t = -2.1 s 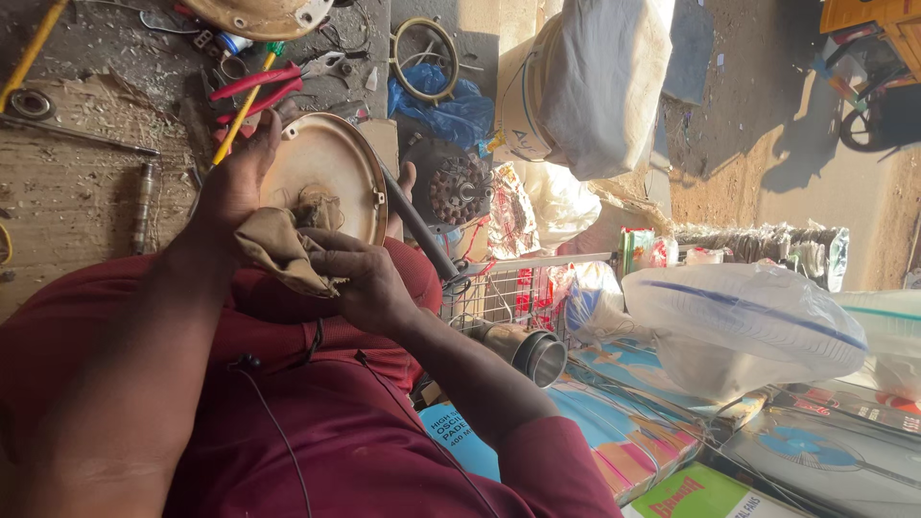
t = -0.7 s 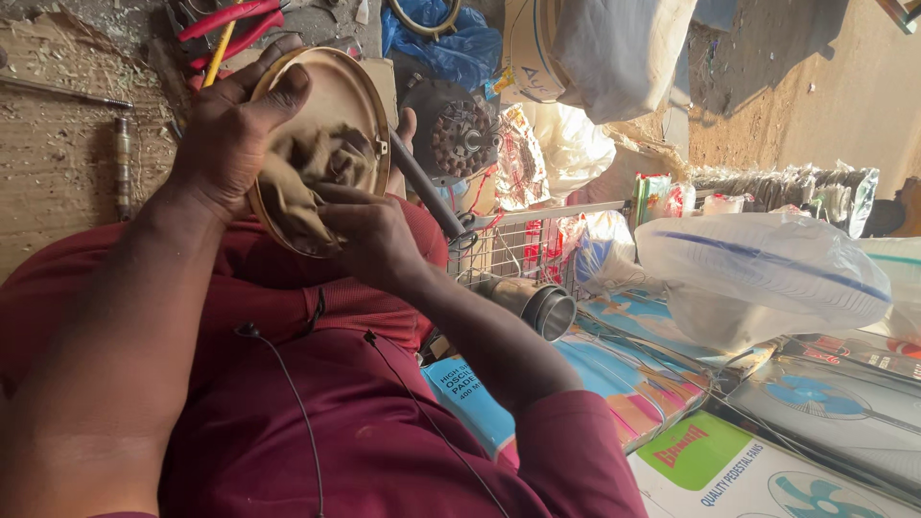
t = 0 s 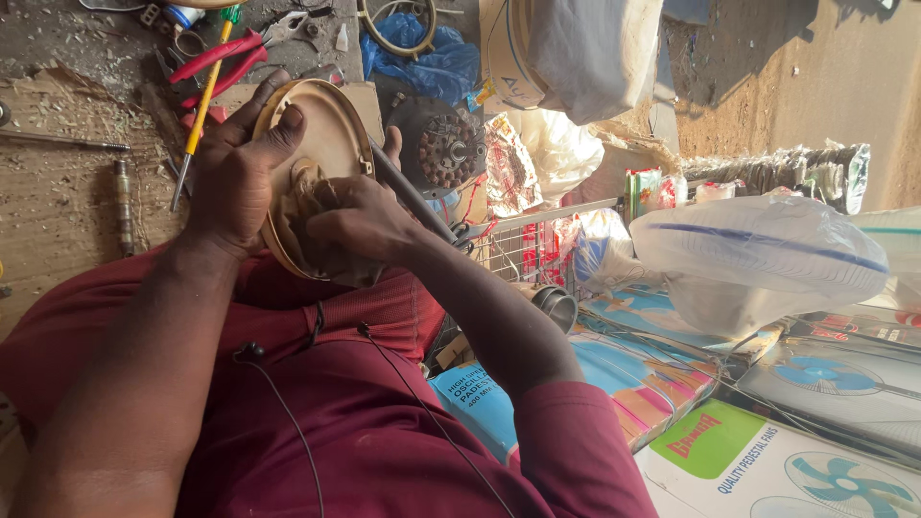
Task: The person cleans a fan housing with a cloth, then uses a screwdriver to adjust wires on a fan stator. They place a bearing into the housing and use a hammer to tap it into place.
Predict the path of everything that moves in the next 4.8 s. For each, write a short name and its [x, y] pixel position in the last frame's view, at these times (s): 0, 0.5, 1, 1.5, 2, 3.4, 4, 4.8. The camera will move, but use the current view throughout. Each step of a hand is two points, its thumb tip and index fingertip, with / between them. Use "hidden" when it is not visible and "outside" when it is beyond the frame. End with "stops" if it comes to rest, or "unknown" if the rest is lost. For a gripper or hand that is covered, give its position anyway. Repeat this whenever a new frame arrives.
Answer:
cream fan housing cover with closed hub: [317, 176] [310, 184] [307, 192] [315, 176] [317, 180] [130, 153] outside [149, 212]
khaki cleaning cloth: [319, 223] [358, 251] [356, 102] [305, 191] [320, 250] [226, 79] [235, 99] [172, 57]
left hand: [299, 110]/[293, 71] [269, 120]/[275, 99] [299, 150]/[286, 100] [256, 115]/[288, 109] [267, 124]/[304, 138] [278, 119]/[261, 73] [23, 178]/outside [57, 235]/[15, 153]
right hand: [319, 205]/[318, 209] [380, 223]/[355, 206] [329, 149]/[340, 149] [300, 226]/[280, 207] [345, 263]/[317, 244] [235, 200]/[199, 135] [310, 45]/[302, 27] [249, 127]/[196, 93]

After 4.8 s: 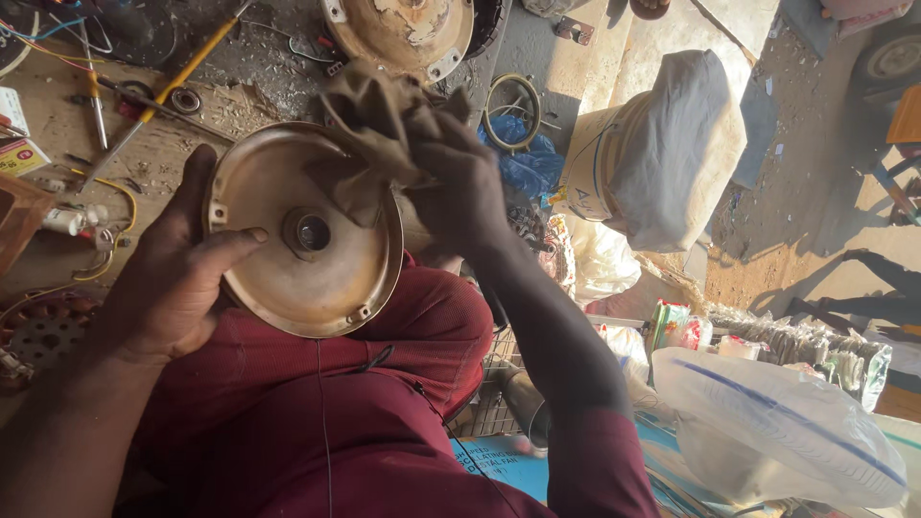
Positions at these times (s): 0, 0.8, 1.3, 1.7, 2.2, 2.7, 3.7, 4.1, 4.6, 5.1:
cream fan housing cover with closed hub: [304, 230] [333, 205] [338, 195] [232, 176] [242, 154] [219, 90] stops
cream fan housing cover with peeling paint and center hole: [399, 29] [399, 29] [399, 29] [399, 29] outside [370, 196] [365, 288] [303, 216] [267, 190] [288, 179]
khaki cleaning cloth: [381, 127] [495, 208] [415, 154] [409, 165] [403, 108] [526, 198] [385, 165] [330, 287] [372, 203] [318, 202]
left hand: [246, 237]/[233, 161] [268, 213]/[133, 111] [304, 197]/[288, 148] [185, 181]/[177, 163] [202, 177]/[198, 180] [294, 163]/[308, 134] [301, 231]/[320, 194] [262, 194]/[261, 159] [176, 161]/[221, 137] [257, 180]/[258, 146]
right hand: [412, 190]/[389, 157] [521, 161]/[471, 142] [387, 178]/[409, 143] [457, 120]/[437, 123] [445, 63]/[432, 52] [531, 213]/[551, 160] [348, 218]/[346, 195] [337, 288]/[328, 280] [357, 301]/[346, 280] [311, 217]/[310, 204]

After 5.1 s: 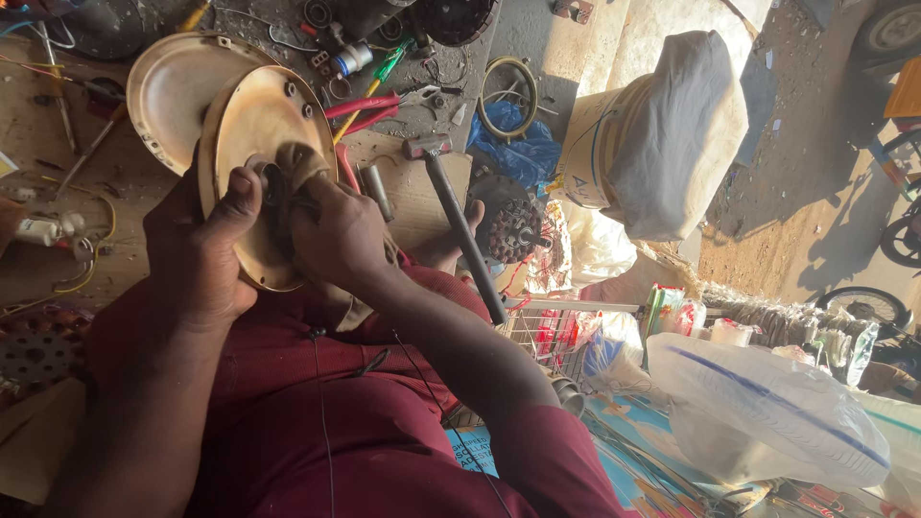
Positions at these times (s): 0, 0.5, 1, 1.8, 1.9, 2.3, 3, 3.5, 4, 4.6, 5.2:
cream fan housing cover with peeling paint and center hole: [269, 176] [284, 152] [239, 195] [233, 224] [231, 217] [239, 182] stops
khaki cleaning cloth: [305, 194] [281, 225] [384, 235] [377, 237] stops
open steel ball bearing: hidden hidden hidden hidden hidden [237, 0] [371, 168] [228, 251] [86, 242] [74, 235] [96, 259]
short gray metal pipe: [367, 14] [367, 14] [367, 14] [367, 14] [367, 14] [367, 14] [367, 14] [388, 12] outside outside outside
left hand: [237, 176]/[237, 139] [238, 151]/[275, 161] [195, 190]/[192, 169] [172, 228]/[174, 220] [173, 223]/[175, 217] [185, 200]/[183, 192] [191, 209]/[168, 200] [216, 224]/[224, 224] [107, 261]/[92, 249] [38, 253]/[49, 252] [61, 287]/[64, 280]
right hand: [298, 211]/[296, 197] [260, 218]/[260, 179] [395, 184]/[388, 171] [309, 17]/[313, 21] [298, 12]/[295, 13] [329, 65]/[313, 81] [403, 170]/[350, 170] [374, 38]/outside outside outside outside

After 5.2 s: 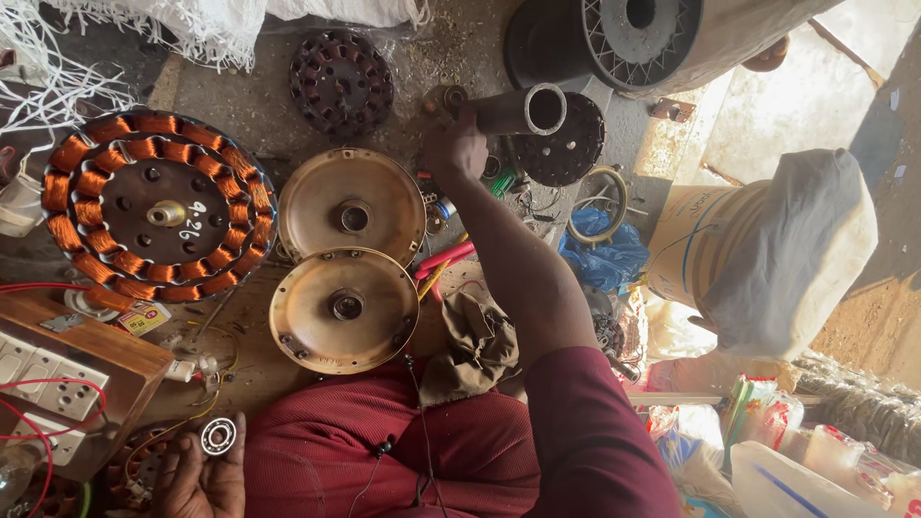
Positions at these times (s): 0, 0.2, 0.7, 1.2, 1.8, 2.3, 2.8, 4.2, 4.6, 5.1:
khaki cleaning cloth: [471, 345] [471, 345] [471, 345] [471, 345] [461, 343] [478, 352] [423, 408] [457, 422] [445, 386] [483, 379]
open steel ball bearing: [217, 436] [213, 431] [211, 426] [170, 323] [167, 306] [164, 292] stops
dark steel ball bearing: [453, 98] [453, 98] [447, 124] [457, 291] [513, 357] [519, 409] [526, 466] [496, 462] [565, 460] [421, 441]
left hand: [182, 437]/[184, 429] [179, 435]/[188, 424] [179, 433]/[186, 427] [151, 322]/[150, 313] [465, 399]/[414, 347] [459, 388]/[466, 375] [398, 420]/[426, 399] [462, 409]/[467, 396] [476, 424]/[466, 391] [430, 472]/[425, 441]
right hand: [437, 123]/[459, 102] [446, 117]/[467, 93] [438, 127]/[447, 121] [487, 263]/[446, 253] [539, 335]/[511, 320] [458, 415]/[445, 405] [504, 449]/[477, 426] [519, 477]/[497, 435] [604, 460]/[553, 426] [432, 478]/[431, 449]

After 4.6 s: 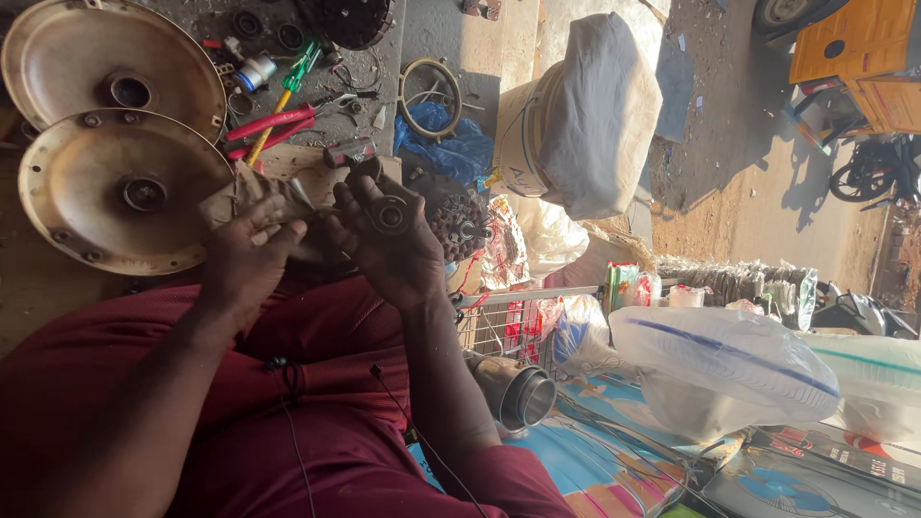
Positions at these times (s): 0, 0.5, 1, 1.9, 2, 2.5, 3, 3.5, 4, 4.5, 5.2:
cream fan housing cover with peeling paint and center hole: [129, 191] [129, 191] [129, 191] [129, 191] [129, 191] [129, 191] [129, 191] [129, 191] [144, 187] [182, 213] [192, 225]
khaki cleaning cloth: [281, 213] [322, 202] [322, 202] [344, 203] [343, 195] [341, 199] [333, 217] [333, 211] [366, 209] [195, 125] [271, 273]
dark steel ball bearing: [389, 216] [244, 244] [182, 259] outside outside [14, 209] stops
left hand: [306, 221]/[293, 196] [251, 256]/[245, 233] [182, 253]/[182, 233] [9, 236]/outside [7, 240]/outside [247, 226]/[233, 189] [318, 210]/[308, 215] [341, 219]/[328, 195] [95, 220]/[66, 221] [166, 258]/[112, 175] [156, 265]/[125, 187]
right hand: [420, 201]/[368, 180] [263, 276]/[256, 246] [225, 308]/[220, 220] [243, 221]/[249, 193] [279, 202]/[276, 191] [347, 207]/[346, 204] [329, 257]/[320, 248] [333, 214]/[345, 213] [344, 209]/[354, 205] [151, 156]/[150, 144] [240, 260]/[242, 246]

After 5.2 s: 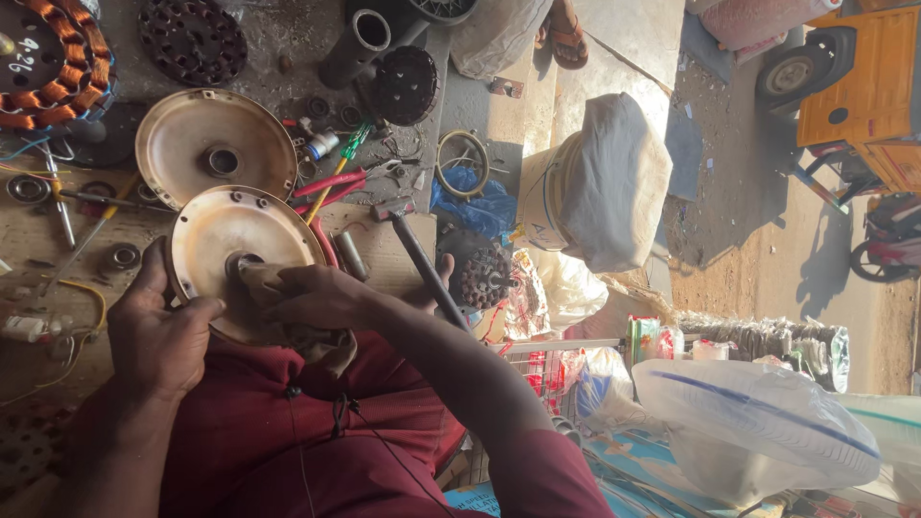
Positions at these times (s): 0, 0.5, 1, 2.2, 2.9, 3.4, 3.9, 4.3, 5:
cream fan housing cover with peeling paint and center hole: [246, 266] [261, 269] [341, 190] [385, 25] [379, 35] [363, 213] [369, 268] [375, 263] [340, 261]
khaki cleaning cloth: [302, 314] [388, 277] [388, 277] [388, 277] [388, 277] [388, 277] hidden hidden hidden
copper-wound fan stator with shaft: [40, 60] [40, 60] [40, 60] [40, 60] [40, 60] [40, 60] [60, 78] outside [296, 352]
left hand: [216, 300]/[198, 233] [242, 286]/[217, 242] [64, 292]/[72, 299] [120, 268]/[108, 276] [161, 271]/[153, 264] outside [161, 140]/outside outside [152, 373]/[244, 369]
right hand: [282, 299]/[283, 287] [331, 345]/[313, 285] [411, 219]/[375, 204] [382, 79]/[383, 50] [386, 82]/[372, 56] [391, 258]/[376, 238] [378, 320]/[359, 298] [368, 312]/[362, 292] [320, 325]/[308, 314]

